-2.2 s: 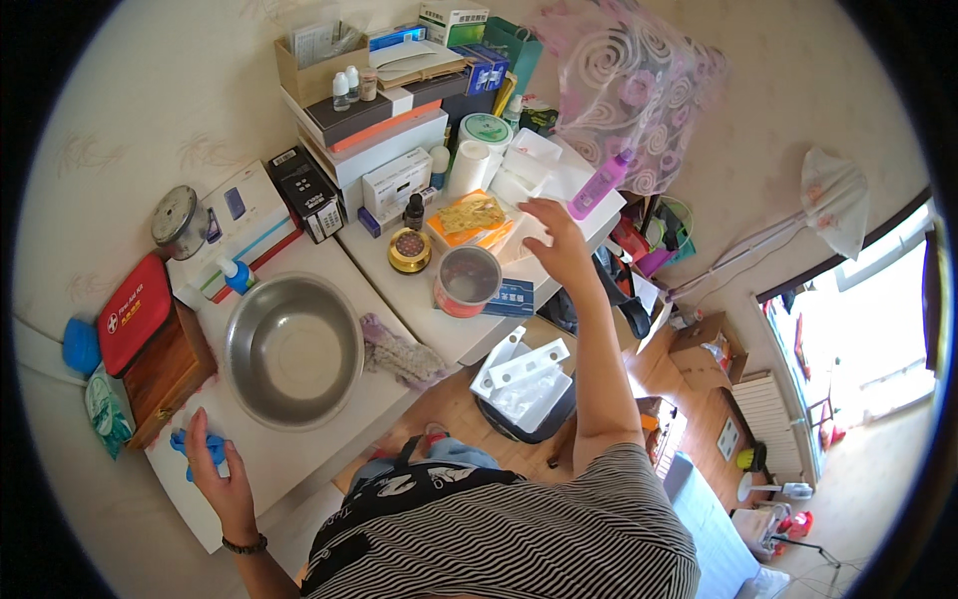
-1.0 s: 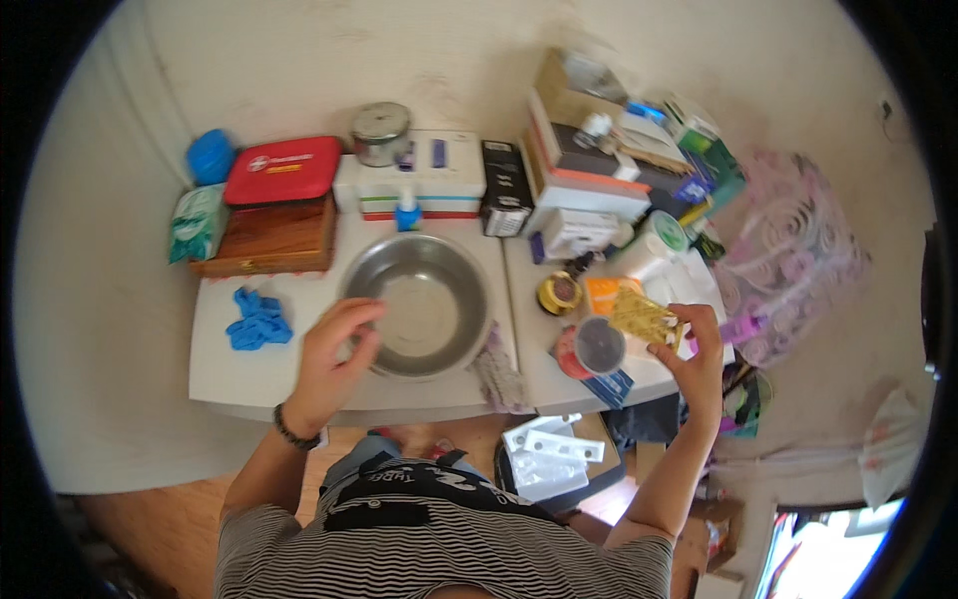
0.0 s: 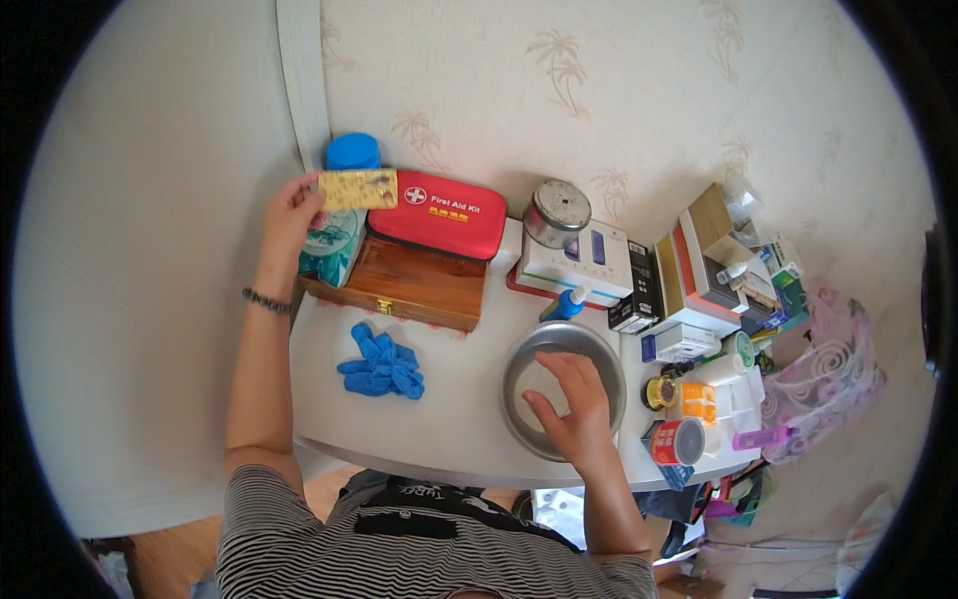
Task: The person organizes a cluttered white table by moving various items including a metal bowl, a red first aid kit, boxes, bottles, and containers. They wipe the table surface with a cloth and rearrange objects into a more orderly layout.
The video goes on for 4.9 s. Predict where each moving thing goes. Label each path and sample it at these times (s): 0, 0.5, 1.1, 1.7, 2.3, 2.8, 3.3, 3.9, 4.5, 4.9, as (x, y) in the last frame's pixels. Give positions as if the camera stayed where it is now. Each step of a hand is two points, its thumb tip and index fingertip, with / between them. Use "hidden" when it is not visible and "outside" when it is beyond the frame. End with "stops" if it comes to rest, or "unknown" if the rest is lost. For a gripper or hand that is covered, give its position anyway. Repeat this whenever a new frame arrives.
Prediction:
yellow foil blister pack: (358, 189) (356, 142) stops
stainless steel bowl: (561, 389) (561, 389) (561, 389) (529, 387) (493, 401) (504, 404) stops
small blue spray bottle: (567, 304) (567, 304) (567, 304) (567, 304) (558, 298) (499, 286) (528, 303) (556, 306) (567, 298) (584, 307)
small white box: (509, 244) (509, 244) (509, 244) (509, 244) (509, 244) (509, 244) (509, 244) (502, 261) (506, 279) (569, 267)
left hand: (321, 190)/(322, 175) (352, 164)/(353, 145) (504, 340)/(510, 315) (465, 359)/(473, 325) (426, 380)/(427, 343) (449, 345)/(452, 309) (496, 262)/(500, 218) (487, 283)/(493, 231) (489, 303)/(498, 261) (546, 287)/(563, 230)
right hand: (529, 396)/(542, 357) (546, 441)/(560, 407) (606, 477)/(617, 460) (619, 438)/(626, 426) (537, 319)/(555, 301) (492, 312)/(504, 301) (517, 307)/(531, 293) (543, 309)/(556, 289) (549, 296)/(566, 283) (561, 310)/(584, 288)

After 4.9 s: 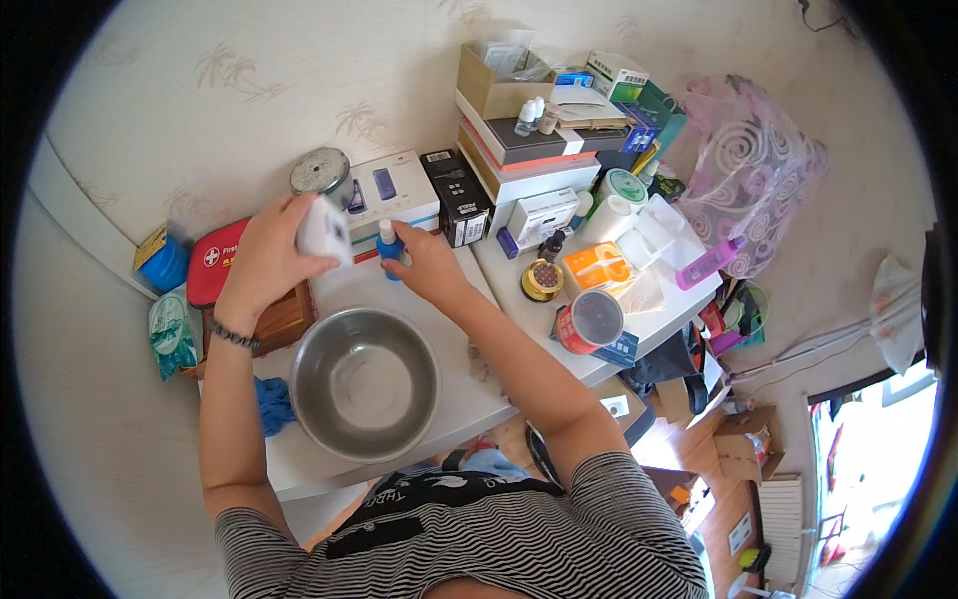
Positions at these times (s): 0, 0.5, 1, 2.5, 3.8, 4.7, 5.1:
small white box: (325, 232) (445, 143) (450, 148) (434, 151) (434, 141) stops
left hand: (329, 260)/(316, 200) (448, 157)/(432, 122) (437, 155)/(428, 132) (432, 147)/(429, 122) (415, 158)/(425, 130) (295, 335)/(307, 312) (294, 332)/(308, 311)
right hand: (386, 263)/(397, 228) (444, 328)/(452, 294) (460, 366)/(462, 331) (463, 377)/(462, 347) (553, 367)/(564, 339) (545, 287)/(536, 260) (549, 288)/(541, 258)

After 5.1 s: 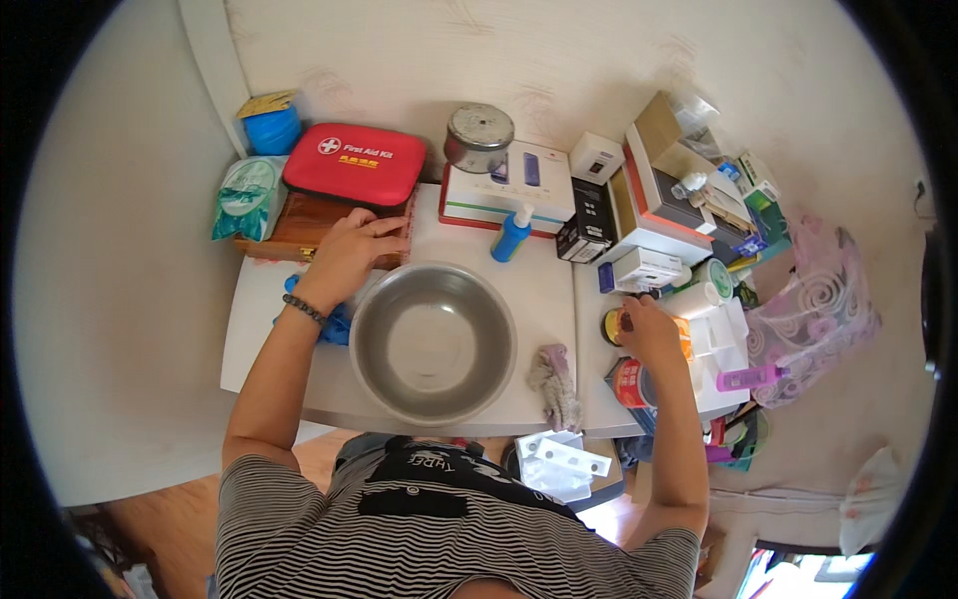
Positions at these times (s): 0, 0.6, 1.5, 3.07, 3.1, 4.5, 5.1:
small blue spray bottle: (512, 234) (512, 234) (429, 207) (431, 163) stops
small dark bottle: (640, 298) (640, 298) (640, 298) (640, 298) (640, 298) (428, 193) (426, 201)
left hand: (378, 259)/(404, 247) (377, 257)/(406, 243) (335, 308)/(348, 288) (351, 183)/(357, 157) (351, 183)/(357, 157) (324, 283)/(334, 260) unknown
right hand: (622, 336)/(628, 306) (602, 342)/(615, 304) (439, 184)/(441, 171) (631, 285)/(635, 275) (642, 292)/(646, 278) (429, 219)/(429, 207) (709, 308)/(717, 294)

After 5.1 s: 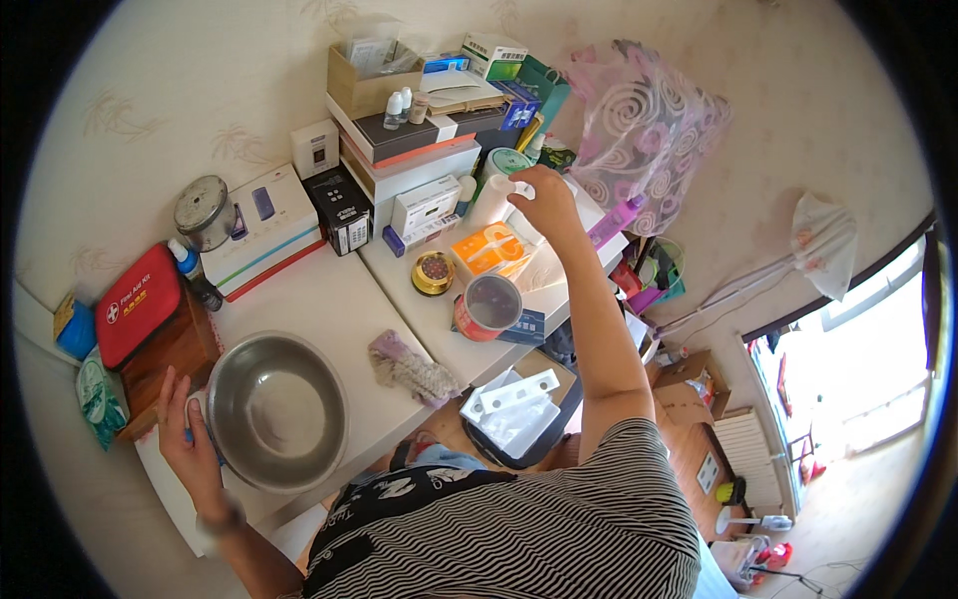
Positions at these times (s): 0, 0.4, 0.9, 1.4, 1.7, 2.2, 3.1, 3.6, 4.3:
purple spray bottle: (615, 222) (615, 222) (615, 222) (614, 229) (642, 169) (289, 148) (270, 142) (110, 185) (87, 285)
red first aid kit: (138, 304) (138, 304) (138, 304) (138, 304) (138, 304) (138, 304) (138, 304) (143, 308) (149, 321)
right hand: (511, 197)/(511, 180) (528, 193)/(530, 178) (523, 162)/(532, 147) (632, 206)/(637, 192) (677, 163)/(688, 143) (294, 95)/(288, 62) (270, 91)/(268, 69) (117, 126)/(111, 96) (75, 261)/(64, 236)

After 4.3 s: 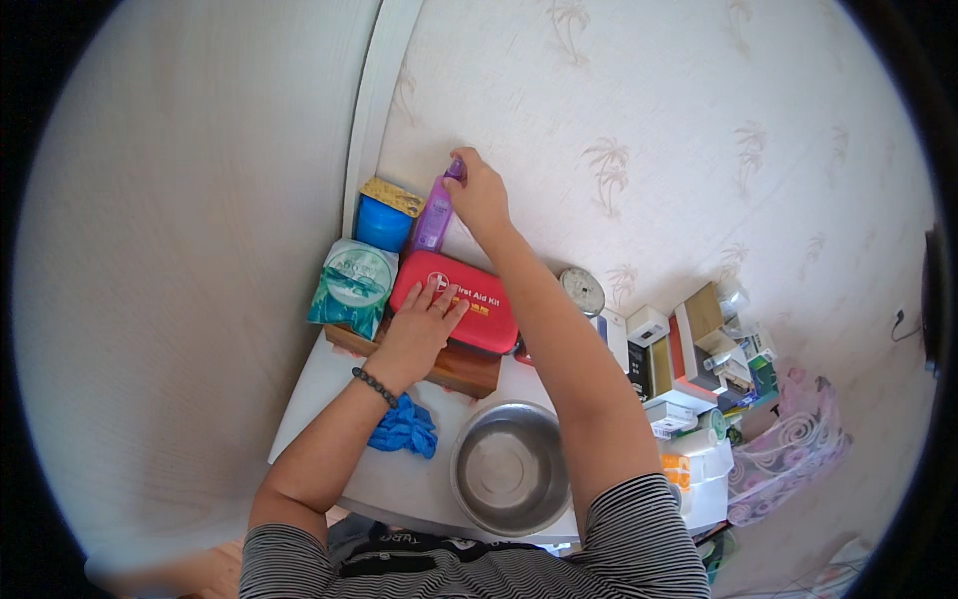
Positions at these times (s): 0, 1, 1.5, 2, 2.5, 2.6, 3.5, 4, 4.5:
left hand: (442, 337)/(462, 300) (436, 334)/(462, 296) (451, 322)/(465, 282) (455, 164)/(445, 153) (456, 165)/(460, 153) (456, 164)/(461, 151) (455, 163)/(449, 154) (454, 162)/(447, 153) (482, 299)/(486, 287)
right hand: (446, 183)/(456, 154) (596, 364)/(596, 341) (609, 434)/(608, 423) (622, 467)/(621, 461) (622, 473)/(621, 469) (623, 474)/(621, 470) (624, 476)/(623, 473) (624, 474)/(622, 470) (615, 478)/(617, 470)

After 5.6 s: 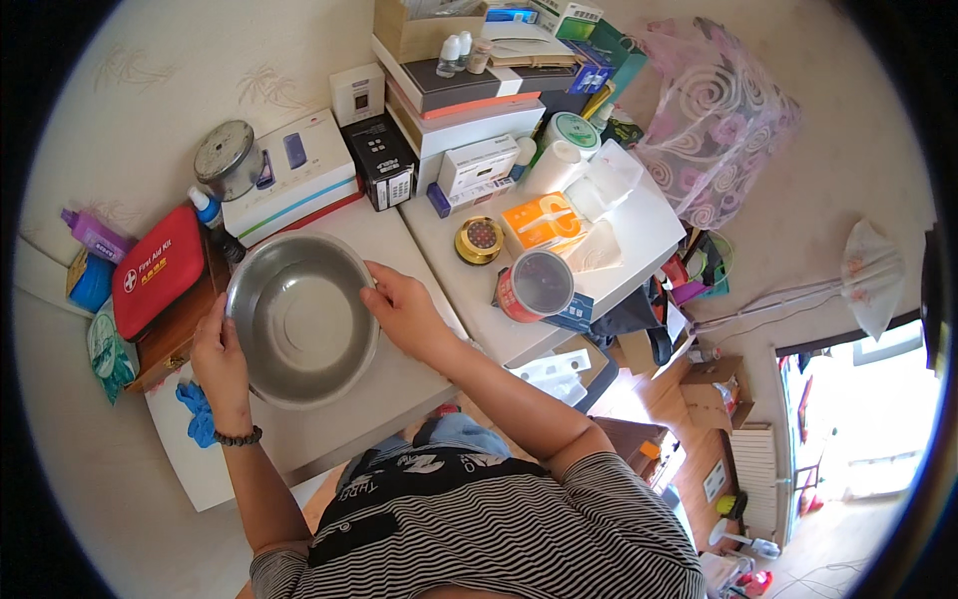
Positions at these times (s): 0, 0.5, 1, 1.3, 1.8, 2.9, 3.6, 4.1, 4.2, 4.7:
stainless steel bowl: (301, 317) (299, 297) (308, 296) stops
red can with clear lid: (534, 286) (534, 286) (534, 281) (458, 235) (366, 132) (363, 126) (361, 118) (367, 120) stops
left hand: (225, 320)/(221, 294) (223, 304)/(218, 279) (271, 319)/(266, 290) (308, 343)/(303, 313) (303, 358)/(298, 332) (309, 188)/(320, 163) (351, 155)/(330, 116) (360, 150)/(341, 122) (361, 150)/(340, 126) (362, 150)/(339, 130)
right hand: (364, 294)/(359, 269) (412, 315)/(430, 253) (526, 310)/(567, 253) (451, 264)/(486, 193) (357, 167)/(378, 109) (380, 141)/(364, 103) (426, 183)/(430, 146) (472, 151)/(513, 114) (475, 148)/(516, 112) (481, 143)/(519, 110)

